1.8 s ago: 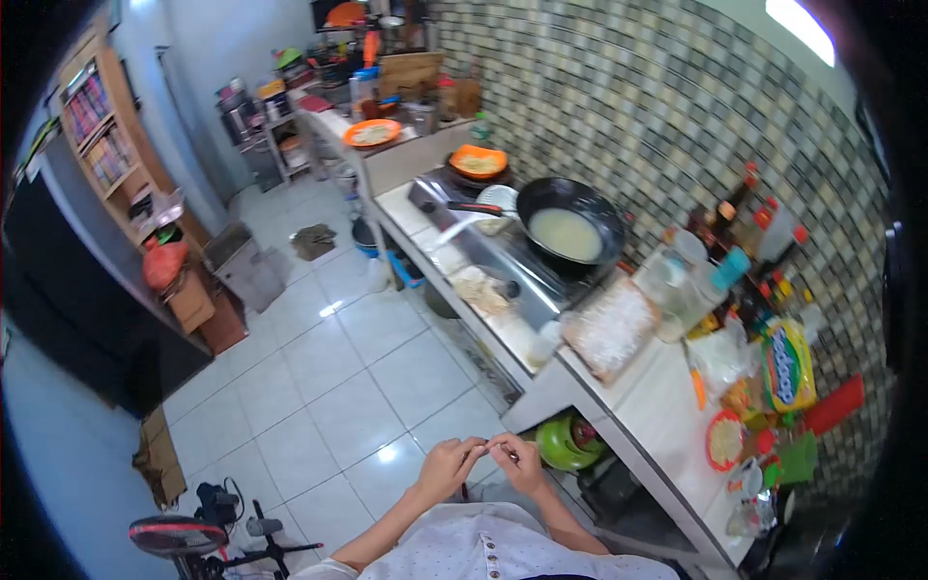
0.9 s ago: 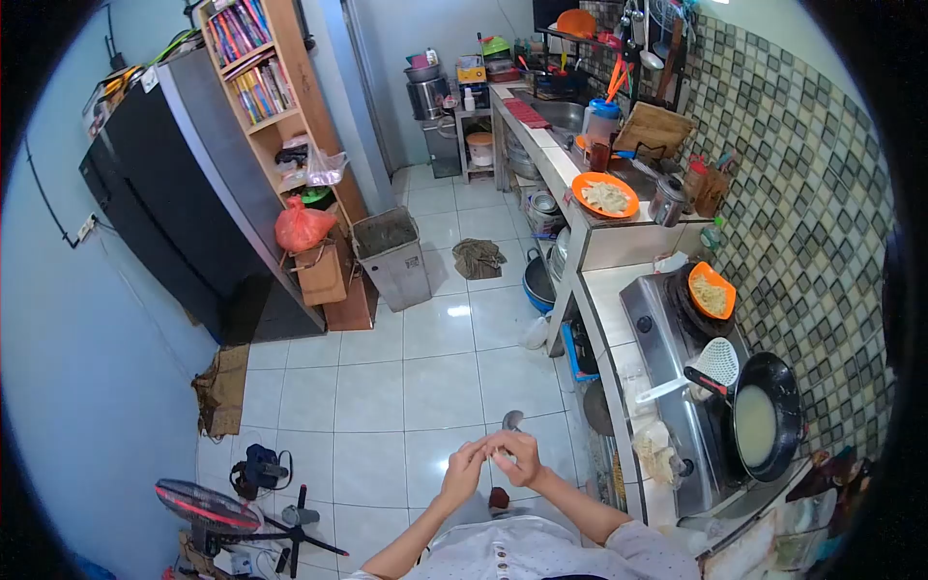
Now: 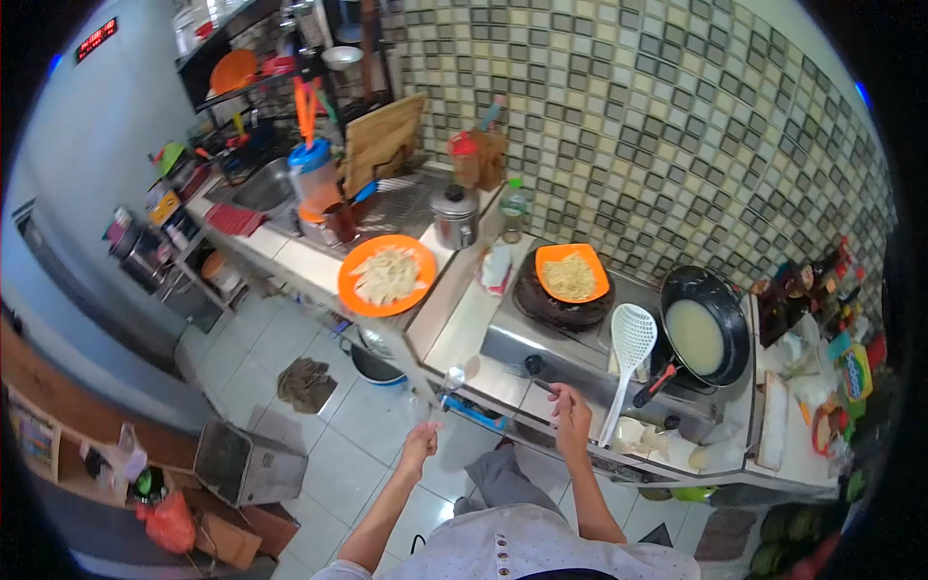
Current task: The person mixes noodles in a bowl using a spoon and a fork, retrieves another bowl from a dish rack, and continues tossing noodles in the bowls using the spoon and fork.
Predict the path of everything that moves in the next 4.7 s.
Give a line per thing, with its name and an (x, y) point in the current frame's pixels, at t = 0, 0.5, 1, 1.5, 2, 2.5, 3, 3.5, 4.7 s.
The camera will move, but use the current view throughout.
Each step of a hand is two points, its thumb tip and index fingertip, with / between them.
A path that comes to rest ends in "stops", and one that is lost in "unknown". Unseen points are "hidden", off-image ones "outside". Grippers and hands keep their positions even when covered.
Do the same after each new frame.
metal spoon: (445, 393) (542, 286) (542, 282) (545, 282) (536, 288) (536, 288) (536, 288) (536, 288) hidden
metal fork: (544, 386) (591, 295) (587, 291) (583, 296) (586, 305) (586, 305) (586, 305) hidden hidden
left hand: (431, 422)/(443, 425) (527, 300)/(532, 306) (531, 283)/(530, 291) (537, 281)/(535, 290) (516, 279)/(515, 288) (476, 350)/(502, 364) (439, 427)/(455, 425) (402, 457)/(420, 458) (194, 311)/(204, 311)
right hand: (564, 394)/(553, 389) (609, 295)/(603, 300) (596, 281)/(596, 286) (595, 291)/(592, 296) (580, 318)/(609, 306) (464, 357)/(475, 338) (428, 436)/(439, 446) (410, 464)/(399, 458) (191, 311)/(194, 308)

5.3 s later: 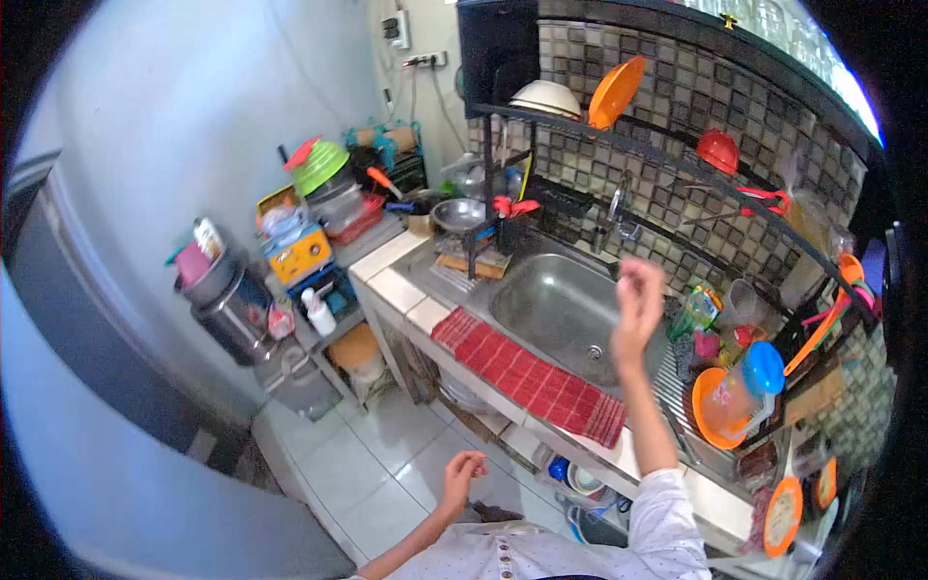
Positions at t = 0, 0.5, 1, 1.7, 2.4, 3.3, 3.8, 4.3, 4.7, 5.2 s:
round red plastic bowl: hidden hidden outside outside outside (518, 471) outside hidden hidden hidden
left hand: (475, 458)/(484, 457) (417, 348)/(424, 350) (448, 327)/(456, 326) (489, 318)/(501, 322) (479, 338)/(489, 343) (513, 408)/(534, 436) outside unknown
right hand: (624, 282)/(627, 265) (697, 10)/outside outside outside (700, 1)/outside (520, 523)/(520, 510) outside unknown

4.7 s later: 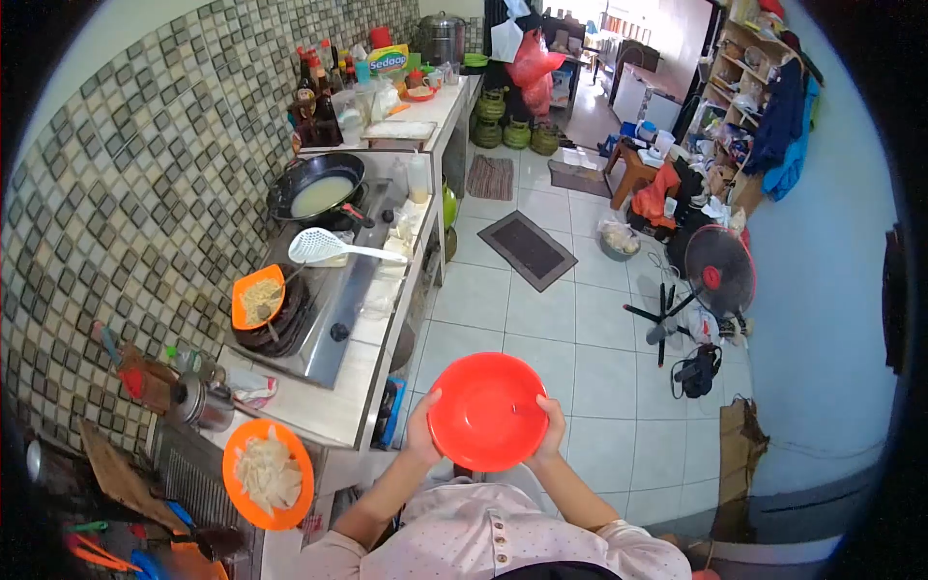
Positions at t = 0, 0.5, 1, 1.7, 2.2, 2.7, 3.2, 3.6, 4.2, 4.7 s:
round red plastic bowl: (487, 412) (509, 259) (491, 170) (424, 120) (394, 119) stops
left hand: (437, 396)/(460, 385) (479, 237)/(490, 234) (465, 160)/(465, 163) (406, 121)/(402, 124) (384, 120)/(375, 124) (380, 125)/(373, 129) (388, 110)/(377, 110) (409, 115)/(392, 121) (424, 241)/(427, 241) (445, 241)/(441, 226)
right hand: (541, 402)/(515, 388) (542, 233)/(529, 232) (502, 150)/(496, 142) (430, 106)/(426, 104) (395, 108)/(387, 106) (391, 108)/(382, 106) (399, 94)/(392, 84) (409, 119)/(393, 128) (430, 185)/(433, 200) (463, 200)/(457, 209)

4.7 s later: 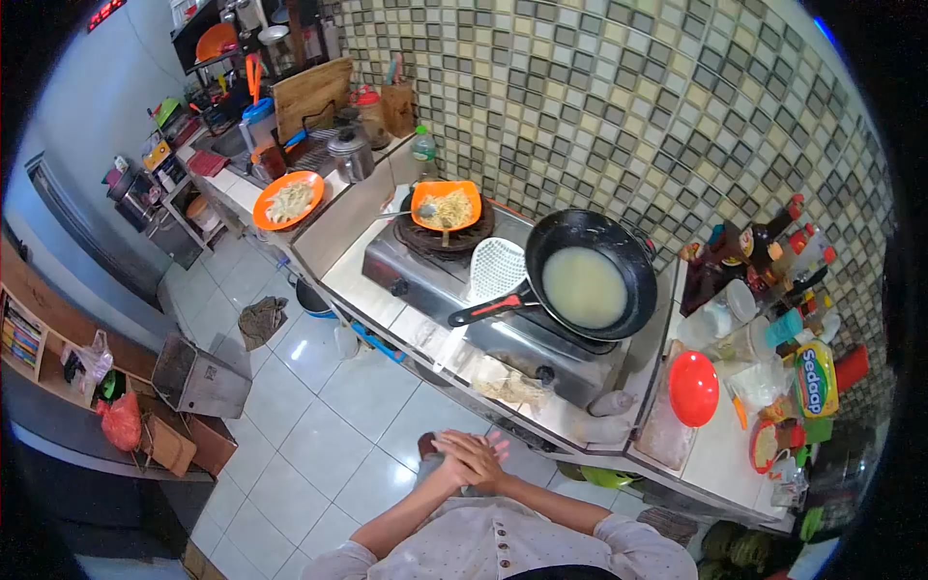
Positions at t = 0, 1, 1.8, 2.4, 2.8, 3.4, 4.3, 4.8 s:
metal spoon: (407, 212) (407, 212) (406, 208) (404, 193) (403, 182) (401, 187) stops
metal fork: (445, 235) (445, 235) (448, 221) (446, 195) (446, 182) (449, 201) (431, 209) (443, 207)
left hand: (461, 433)/(486, 435) (350, 294)/(355, 295) (380, 202)/(388, 205) (388, 179)/(390, 196) stops
right hand: (453, 459)/(440, 444) (407, 300)/(423, 283) (445, 220)/(445, 218) (446, 191)/(449, 187) (444, 186)/(444, 179) (450, 196)/(451, 200) (431, 198)/(433, 196) (442, 204)/(447, 203)

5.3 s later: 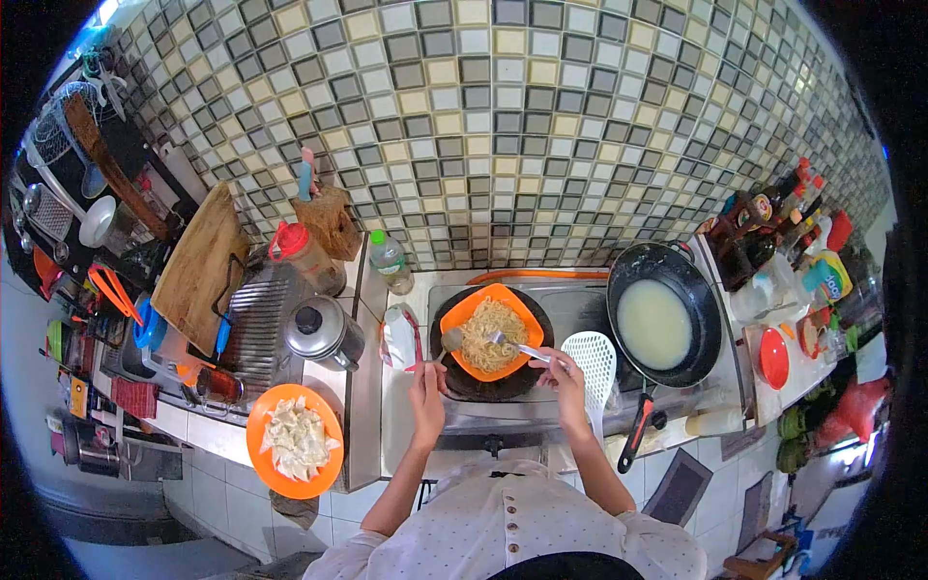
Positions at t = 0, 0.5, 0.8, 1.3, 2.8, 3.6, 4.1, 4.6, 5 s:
metal spoon: (442, 352) (443, 354) (442, 353) (444, 352) (458, 364) (445, 362) stops
metal fork: (519, 347) (548, 325) (558, 321) (546, 331) (511, 342) (524, 356) (532, 330) (524, 349) (526, 345)
right hand: (554, 357)/(542, 350) (591, 348)/(576, 337) (603, 347)/(586, 333) (587, 349)/(570, 339) (534, 355)/(529, 345) (546, 355)/(532, 355) (592, 337)/(566, 338) (571, 350)/(550, 348) (578, 350)/(555, 348)

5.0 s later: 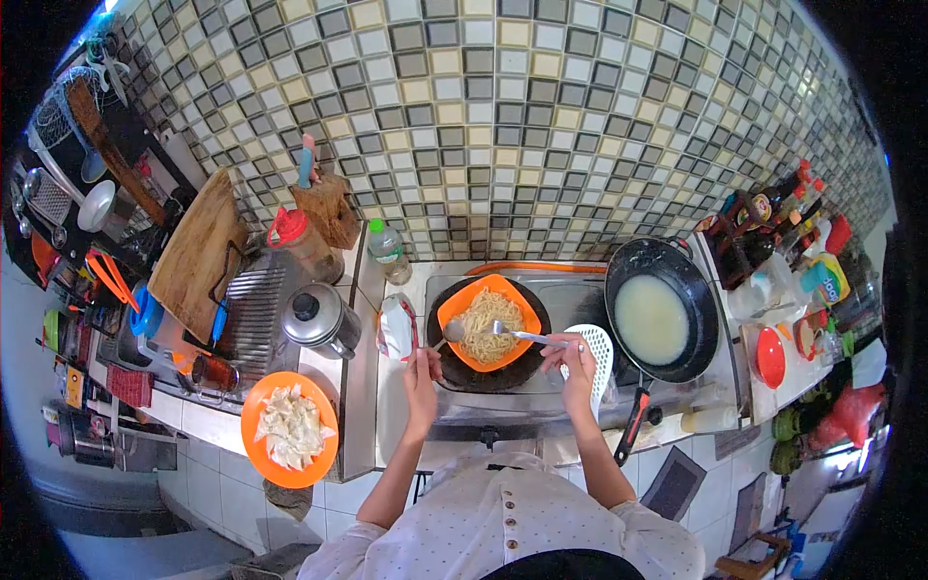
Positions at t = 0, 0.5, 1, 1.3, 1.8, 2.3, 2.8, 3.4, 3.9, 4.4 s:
metal spoon: (441, 344) (443, 345) (444, 347) (447, 350) (447, 347) (455, 348) (456, 348) (431, 326) (435, 291) (458, 311)
right hand: (575, 341)/(553, 339) (584, 338)/(559, 337) (592, 334)/(568, 332) (589, 336)/(566, 332) (591, 334)/(567, 333) (599, 335)/(572, 334) (590, 337)/(564, 336) (569, 333)/(552, 335) (552, 324)/(537, 326) (552, 327)/(535, 329)

